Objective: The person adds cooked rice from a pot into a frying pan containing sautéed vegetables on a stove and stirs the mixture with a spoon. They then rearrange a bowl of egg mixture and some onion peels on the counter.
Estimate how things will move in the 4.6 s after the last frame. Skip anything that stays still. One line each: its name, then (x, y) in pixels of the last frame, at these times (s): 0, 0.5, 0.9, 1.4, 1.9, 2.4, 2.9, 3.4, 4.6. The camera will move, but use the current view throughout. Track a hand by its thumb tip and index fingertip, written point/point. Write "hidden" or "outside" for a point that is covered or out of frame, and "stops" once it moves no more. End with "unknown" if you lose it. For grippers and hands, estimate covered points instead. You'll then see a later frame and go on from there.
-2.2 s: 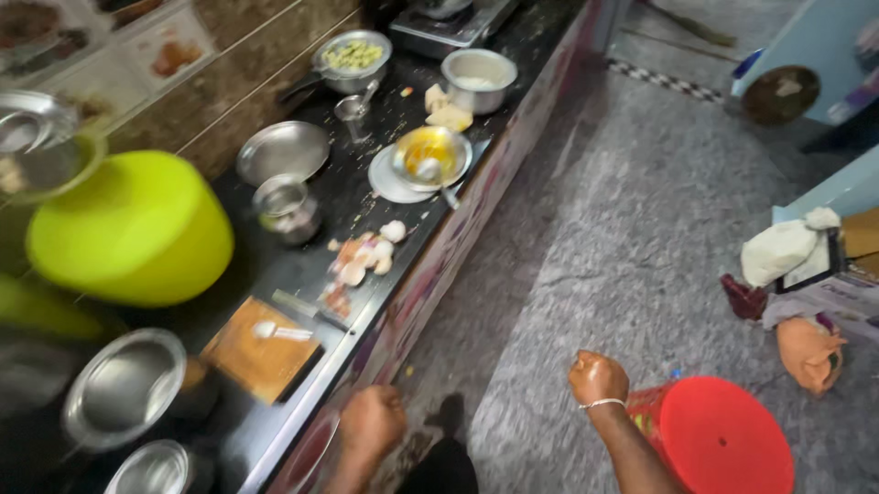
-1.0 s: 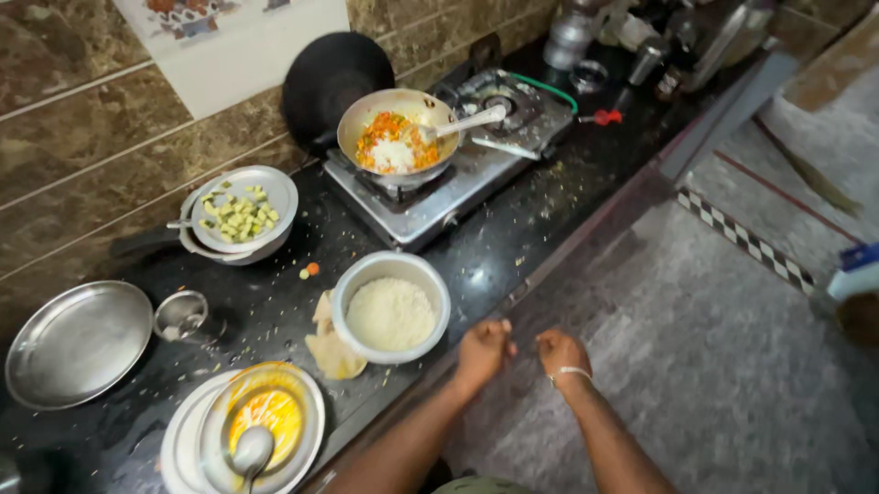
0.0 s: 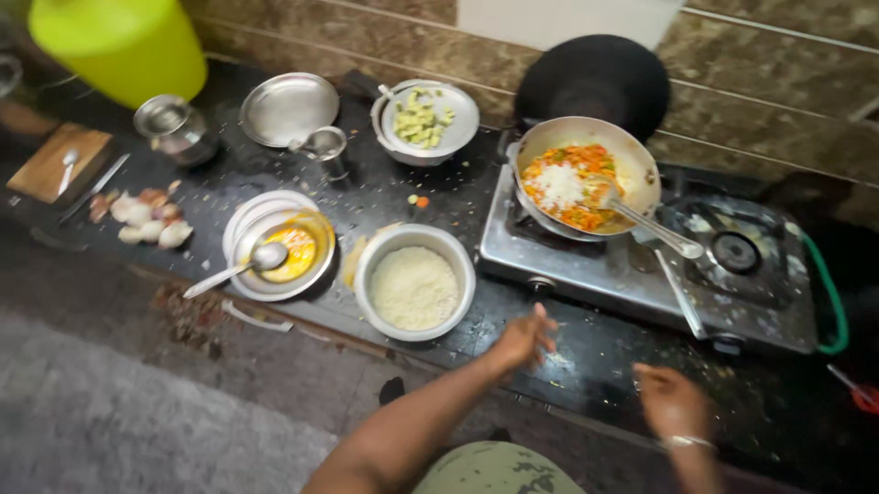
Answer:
aluminium rice pot: (415, 281) (415, 281) (414, 285) (419, 250) (580, 88) (618, 131) (620, 115) (629, 125) (641, 100)
long steel slotted spatula: (646, 222) (646, 222) (646, 222) (649, 211) (724, 189) (690, 129) (685, 140) (704, 143) (666, 140)
left hand: (538, 309)/(552, 331) (338, 308)/(337, 320) (366, 268)/(355, 288) (375, 232)/(357, 248) (559, 44)/(551, 31) (617, 78)/(614, 66) (621, 94)/(603, 83) (618, 99)/(613, 80) (617, 109)/(609, 93)
right hand: (641, 375)/(648, 379) (542, 310)/(544, 311) (642, 278)/(669, 282) (688, 215)/(684, 218) (787, 212)/(786, 207) (710, 161)/(701, 136) (710, 164)/(703, 149) (723, 157)/(723, 151) (684, 173)/(681, 155)

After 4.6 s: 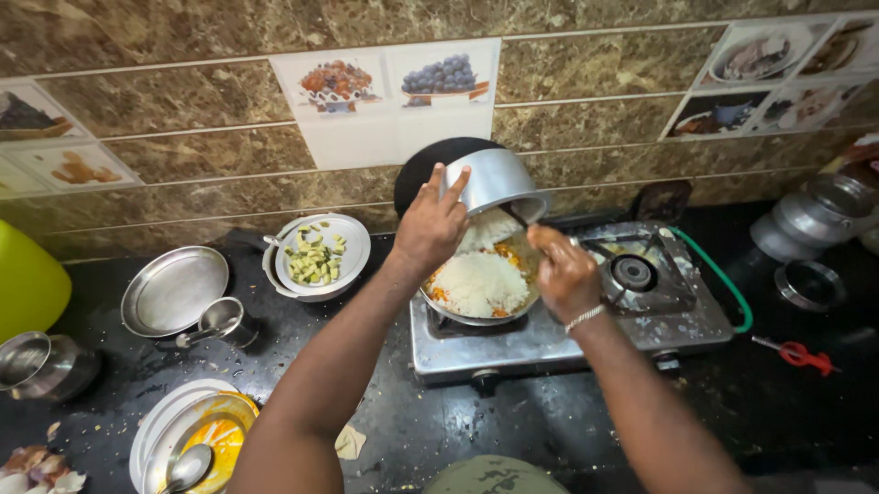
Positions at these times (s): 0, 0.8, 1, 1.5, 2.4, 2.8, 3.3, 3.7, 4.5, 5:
aluminium rice pot: (490, 193) (494, 191) (502, 193) (502, 191) (482, 193) (484, 177) (483, 190) (489, 194) (496, 192) (510, 189)
long steel slotted spatula: (523, 224) (530, 216) (530, 249) (534, 219) (528, 232) (500, 197) (539, 217) (541, 199) (514, 225) (551, 250)
left hand: (468, 219)/(455, 209) (468, 219)/(455, 217) (466, 221)/(456, 217) (466, 225)/(454, 224) (428, 198)/(422, 168) (431, 185)/(427, 173) (429, 188)/(423, 167) (439, 195)/(442, 179) (458, 211)/(445, 211) (470, 222)/(460, 217)
right hand: (547, 254)/(536, 243) (554, 250)/(537, 241) (547, 256)/(533, 252) (552, 253)/(544, 246) (539, 225)/(536, 221) (537, 205)/(533, 198) (531, 217)/(528, 210) (548, 218)/(545, 213) (548, 244)/(538, 234) (559, 263)/(547, 251)

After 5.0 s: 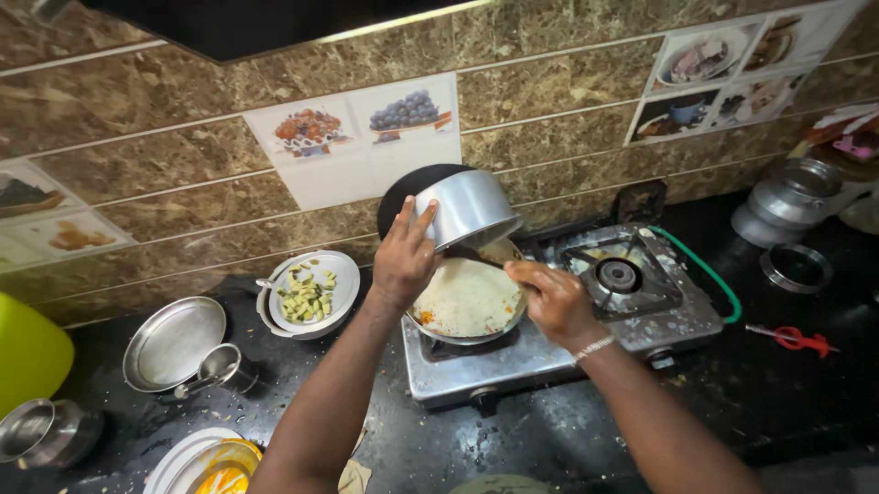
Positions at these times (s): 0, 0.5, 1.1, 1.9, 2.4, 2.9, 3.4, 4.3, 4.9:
aluminium rice pot: (467, 213) (456, 209) (457, 209) (466, 207) (434, 202) (438, 214) (429, 221) (397, 219) (396, 227)
long steel slotted spatula: (511, 266) (506, 258) (497, 234) (489, 232) (461, 235) (481, 221) (496, 239) (549, 280) (537, 264)
left hand: (435, 249)/(424, 246) (429, 243)/(416, 243) (426, 241)/(414, 241) (430, 246)/(418, 244) (387, 223)/(387, 206) (400, 199)/(394, 188) (395, 206)/(385, 185) (364, 223)/(360, 218) (355, 232)/(344, 211)
right hand: (524, 277)/(509, 267) (532, 283)/(513, 277) (521, 256)/(505, 244) (522, 250)/(509, 239) (490, 245)/(487, 238) (522, 247)/(501, 238) (527, 254)/(523, 250) (582, 297)/(582, 294) (558, 262)/(560, 257)

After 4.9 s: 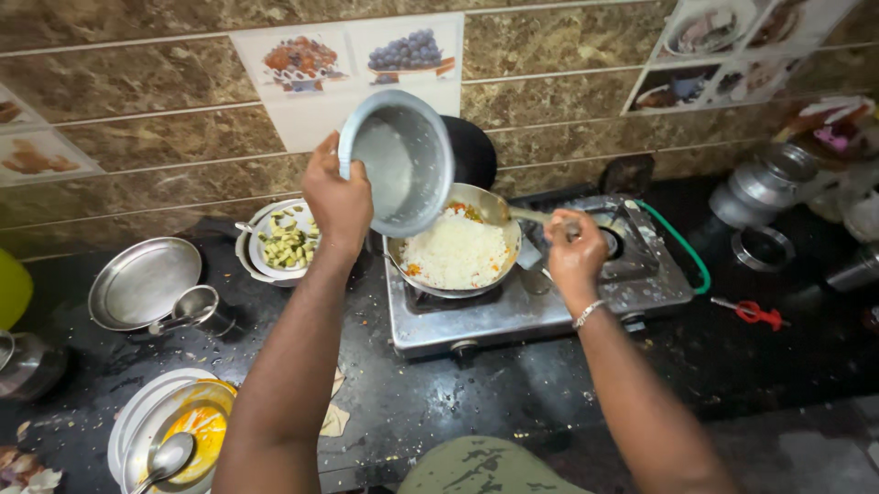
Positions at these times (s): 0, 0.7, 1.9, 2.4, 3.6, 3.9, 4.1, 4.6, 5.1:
aluminium rice pot: (397, 163) (432, 177) (438, 143) (435, 146) (433, 141) (382, 138) (244, 195) outside (43, 401)
long steel slotted spatula: (536, 217) hidden hidden hidden hidden hidden (469, 217) stops
left hand: (355, 163)/(345, 140) (386, 170)/(380, 146) (399, 162)/(399, 158) (402, 173)/(398, 178) (406, 181)/(396, 186) (352, 181)/(348, 182) (199, 236)/(179, 215) outside (28, 446)/(36, 445)
right hand: (557, 217)/(559, 212) (438, 204)/(438, 198) (405, 191)/(398, 156) (430, 182)/(423, 162) (438, 209)/(428, 202) (439, 224)/(429, 220) (462, 211)/(448, 211) (499, 237)/(501, 237) (425, 251)/(434, 247)

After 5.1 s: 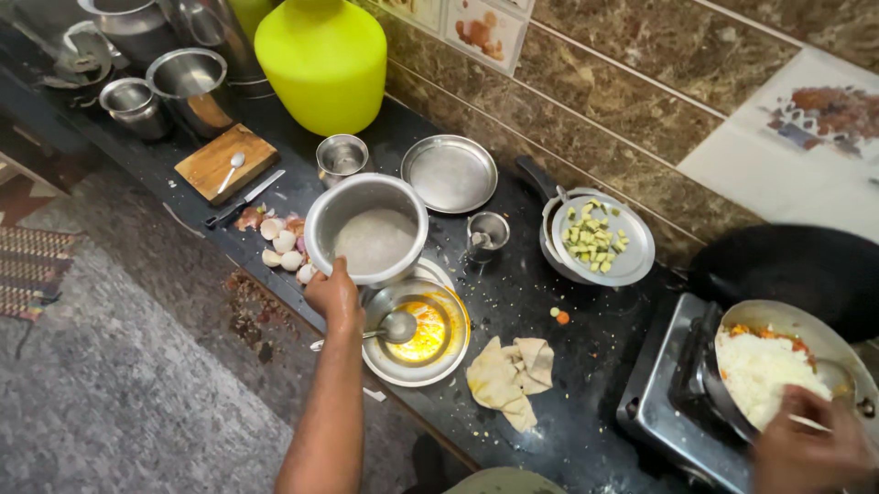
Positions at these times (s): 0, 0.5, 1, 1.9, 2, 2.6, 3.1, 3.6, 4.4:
aluminium rice pot: (365, 229) (233, 303) (100, 302) (96, 185) (91, 167) (116, 125) (70, 121) outside (28, 7)
round steel serving spoon: (371, 333) (371, 333) (378, 324) (365, 228) (344, 211) (184, 148) (135, 149) outside (58, 15)
left hand: (341, 256)/(341, 256) (219, 342)/(224, 350) (114, 339)/(118, 342) (119, 232)/(123, 236) (116, 215)/(121, 221) (148, 169)/(160, 186) (110, 179)/(126, 190) outside (67, 40)/(73, 52)
right hand: (776, 391)/(790, 395) (485, 319)/(493, 309) (390, 342)/(397, 322) (407, 217)/(388, 224) (379, 225)/(377, 228) (222, 193)/(235, 191) (211, 162)/(223, 178) (236, 130)/(229, 154) (180, 150)/(176, 162)

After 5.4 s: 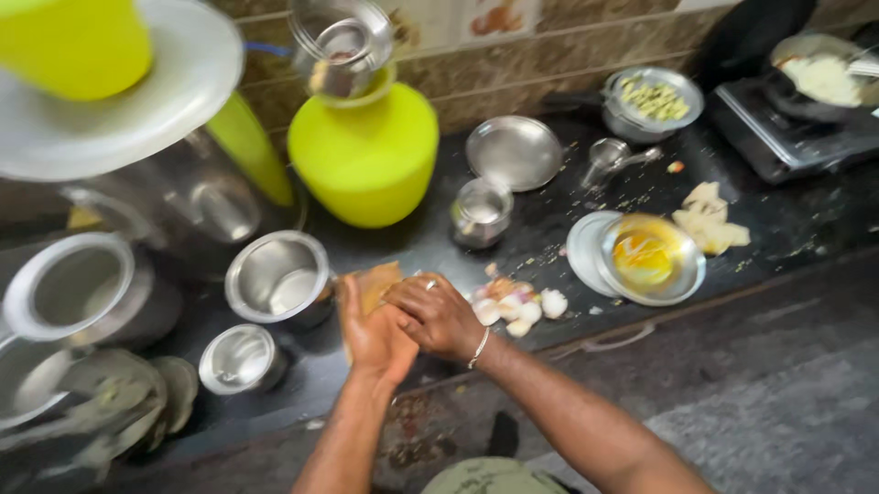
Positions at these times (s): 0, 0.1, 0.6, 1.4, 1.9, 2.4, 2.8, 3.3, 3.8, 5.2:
steel bowl with egg mixture: (651, 258) (651, 258) (660, 252) (708, 232) (779, 192) (696, 214) (668, 224) (703, 215) (716, 208) (669, 198)
flat aluminium lid: (597, 251) (597, 251) (597, 251) (597, 251) (597, 251) (597, 251) (597, 251) (620, 247) (576, 195) outside
crumpled beige cloth: (710, 220) (710, 220) (710, 220) (710, 220) (705, 201) (621, 240) (551, 252) (539, 254) stops
left hand: (346, 277)/(412, 273) (382, 264)/(437, 255) (541, 244)/(525, 222) (667, 216)/(656, 217) (725, 196)/(714, 201) (647, 210)/(645, 217) (592, 216)/(574, 222) (600, 221)/(584, 220) (562, 211)/(552, 216) (15, 475)/outside
right hand: (396, 317)/(390, 295) (442, 293)/(436, 270) (640, 247)/(649, 241) (783, 231)/(774, 230) (859, 195)/(850, 193) (754, 206)/(745, 205) (719, 217)/(713, 216) (746, 227)/(740, 227) (772, 201)/(768, 203) (538, 278)/(537, 272)

